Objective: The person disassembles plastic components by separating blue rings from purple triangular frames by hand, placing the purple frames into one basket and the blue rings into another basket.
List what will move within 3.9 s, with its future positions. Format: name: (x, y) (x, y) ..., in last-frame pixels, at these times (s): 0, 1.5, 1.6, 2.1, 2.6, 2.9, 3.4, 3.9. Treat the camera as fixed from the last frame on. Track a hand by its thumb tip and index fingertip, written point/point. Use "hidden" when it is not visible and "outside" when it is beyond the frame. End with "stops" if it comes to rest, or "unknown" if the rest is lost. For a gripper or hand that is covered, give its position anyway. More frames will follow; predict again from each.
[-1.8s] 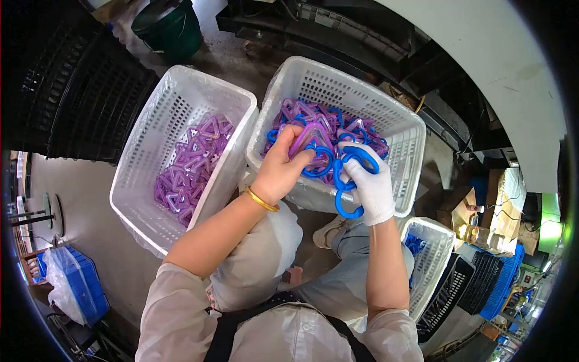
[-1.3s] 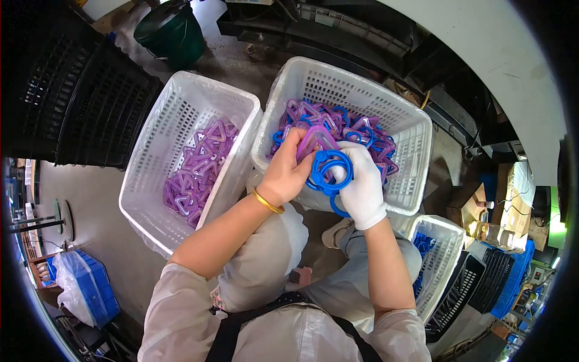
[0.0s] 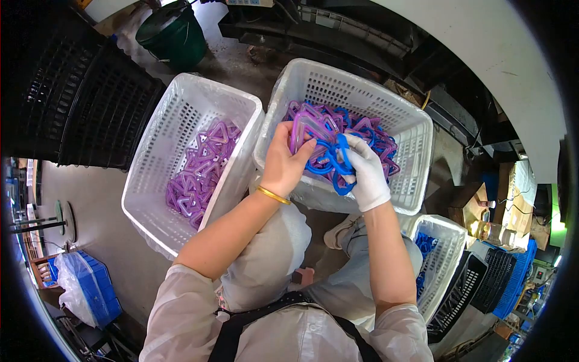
purple triangular frames: (310, 132) (317, 143) (318, 142) (324, 150) (332, 169) (323, 154) hidden hidden
bunch of blue rings: (337, 163) (338, 167) (340, 167) (342, 175) (351, 179) (346, 173) (338, 184) (330, 171)
left hand: (313, 142)/(302, 127) (325, 152)/(312, 144) (325, 153)/(311, 146) (334, 160)/(326, 151) (338, 178)/(323, 175) (336, 168)/(317, 167) (204, 162)/(198, 157) (201, 169)/(195, 170)
right hand: (345, 146)/(341, 140) (344, 144)/(339, 158) (350, 141)/(341, 159) (355, 143)/(345, 158) (361, 139)/(350, 151) (366, 138)/(347, 147) (334, 173)/(337, 176) (339, 151)/(333, 164)

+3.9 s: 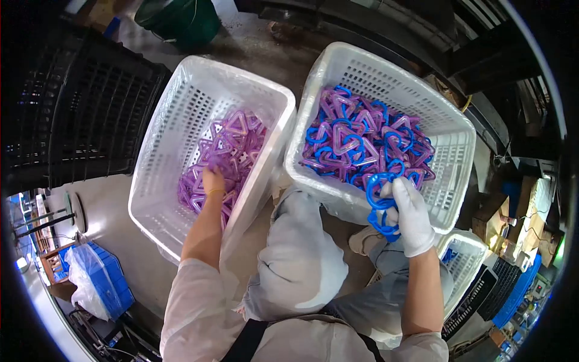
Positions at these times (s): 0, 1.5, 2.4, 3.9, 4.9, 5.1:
bunch of blue rings: (384, 204) (391, 232) (392, 223) (447, 270) (442, 276) (429, 222)
purple triangular frames: (215, 165) (374, 211) hidden hidden hidden hidden
purple triangular frames: hidden hidden hidden (435, 246) (422, 234) (418, 211)
left hand: (217, 166)/(209, 166) (385, 222)/(372, 198) (220, 127)/(208, 117) (442, 257)/(433, 239) (434, 246)/(428, 235) (429, 219)/(424, 207)
right hand: (398, 181)/(387, 194) (401, 214)/(402, 211) (423, 178)/(402, 192) (458, 270)/(458, 255) (494, 238)/(466, 223) (460, 230)/(457, 215)

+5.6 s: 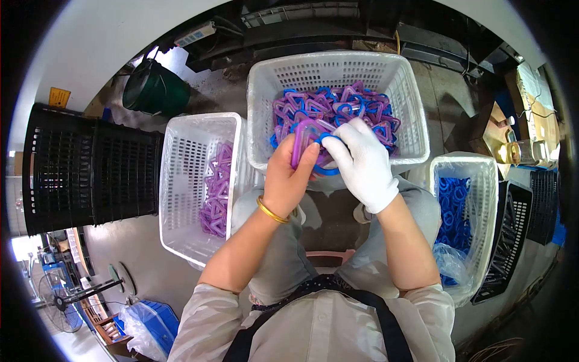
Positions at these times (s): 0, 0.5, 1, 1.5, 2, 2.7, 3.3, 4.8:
bunch of blue rings: (327, 155) (328, 154) (322, 145) (329, 121) hidden hidden hidden hidden
purple triangular frames: (308, 141) (305, 141) (297, 136) (316, 139) hidden hidden hidden hidden
bunch of blue rings: hidden hidden hidden hidden hidden hidden (453, 137) (293, 102)
purple triangular frames: hidden hidden hidden hidden hidden hidden (232, 222) (243, 113)
left hand: (314, 146)/(313, 145) (316, 145)/(307, 142) (304, 145)/(298, 137) (291, 149)/(271, 121) (214, 206)/(211, 205) (239, 210)/(229, 205) (240, 226)/(234, 224) (245, 106)/(255, 94)
right hand: (331, 142)/(338, 137) (322, 136)/(330, 141) (309, 130)/(321, 135) (333, 106)/(332, 118) (444, 199)/(446, 201) (432, 216)/(434, 218) (451, 133)/(447, 122) (354, 76)/(330, 79)

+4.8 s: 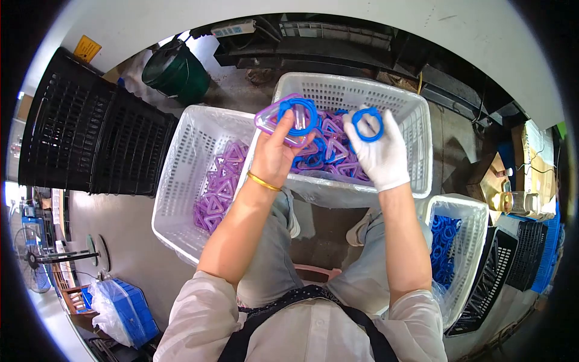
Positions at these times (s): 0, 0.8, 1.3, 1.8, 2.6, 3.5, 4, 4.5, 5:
bunch of blue rings: (331, 122) (269, 120) (281, 119) (331, 136) (342, 143) (331, 162) (331, 140) (339, 136) (350, 149)
purple triangular frames: (282, 120) (247, 122) (259, 122) (302, 128) (311, 132) (316, 150) (307, 136) (307, 133) hidden
left hand: (288, 114)/(297, 105) (258, 117)/(263, 111) (270, 115)/(274, 109) (317, 129)/(321, 117) (324, 139)/(327, 131) (329, 159)/(329, 144) (320, 142)/(316, 125) (320, 134)/(318, 130) (218, 115)/(224, 113)
right hand: (388, 111)/(366, 109) (314, 157)/(323, 154) (330, 140)/(332, 134) (356, 129)/(348, 131) (352, 136)/(352, 137) (337, 147)/(340, 148) (367, 123)/(352, 133) (347, 134)/(352, 143) (359, 141)/(360, 154)

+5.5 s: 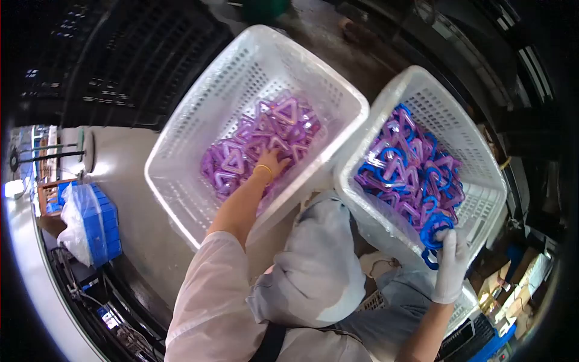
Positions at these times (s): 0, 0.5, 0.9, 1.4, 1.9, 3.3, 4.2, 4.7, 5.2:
bunch of blue rings: (435, 237) (429, 239) (426, 251) (423, 250) (422, 248) (419, 228) (448, 359) (455, 343) (421, 231)
purple triangular frames: (277, 150) (271, 129) (417, 231) (419, 237) (414, 227) hidden hidden hidden hidden
purple triangular frames: hidden hidden hidden hidden hidden (250, 158) (427, 264) (430, 260) (416, 216)
left hand: (287, 160)/(277, 149) (265, 134)/(268, 129) (421, 246)/(420, 227) (423, 246)/(419, 231) (419, 237)/(415, 224) (255, 157)/(247, 156) (427, 270)/(425, 258) (431, 265)/(427, 250) (423, 230)/(422, 214)
right hand: (450, 231)/(439, 242) (440, 236)/(434, 244) (437, 246)/(442, 252) (430, 243)/(428, 249) (433, 234)/(432, 232) (431, 224)/(429, 206) (457, 358)/(459, 355) (457, 351)/(463, 341) (428, 246)/(431, 239)

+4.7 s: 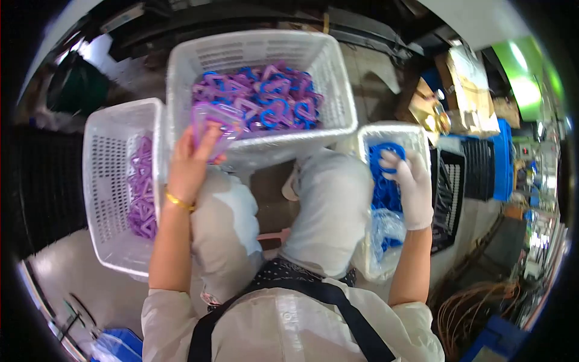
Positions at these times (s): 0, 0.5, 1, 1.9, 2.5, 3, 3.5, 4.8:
bunch of blue rings: (388, 158) (201, 122) (205, 131) (223, 109) hidden hidden hidden hidden
purple triangular frames: (217, 128) (187, 119) (192, 127) (211, 122) hidden hidden hidden hidden
purple triangular frames: hidden hidden hidden hidden hidden hidden (142, 222) (192, 114)
left hand: (212, 128)/(214, 125) (195, 120)/(197, 115) (197, 123)/(202, 121) (188, 140)/(175, 123) (173, 224)/(159, 209) (163, 213)/(160, 212) (149, 225)/(144, 229) (197, 109)/(189, 97)
right hand: (400, 161)/(396, 150) (212, 123)/(217, 118) (205, 123)/(207, 113) (217, 102)/(227, 102) (377, 78)/(369, 76) (381, 189)/(380, 189) (366, 191)/(365, 188) (211, 114)/(218, 115)

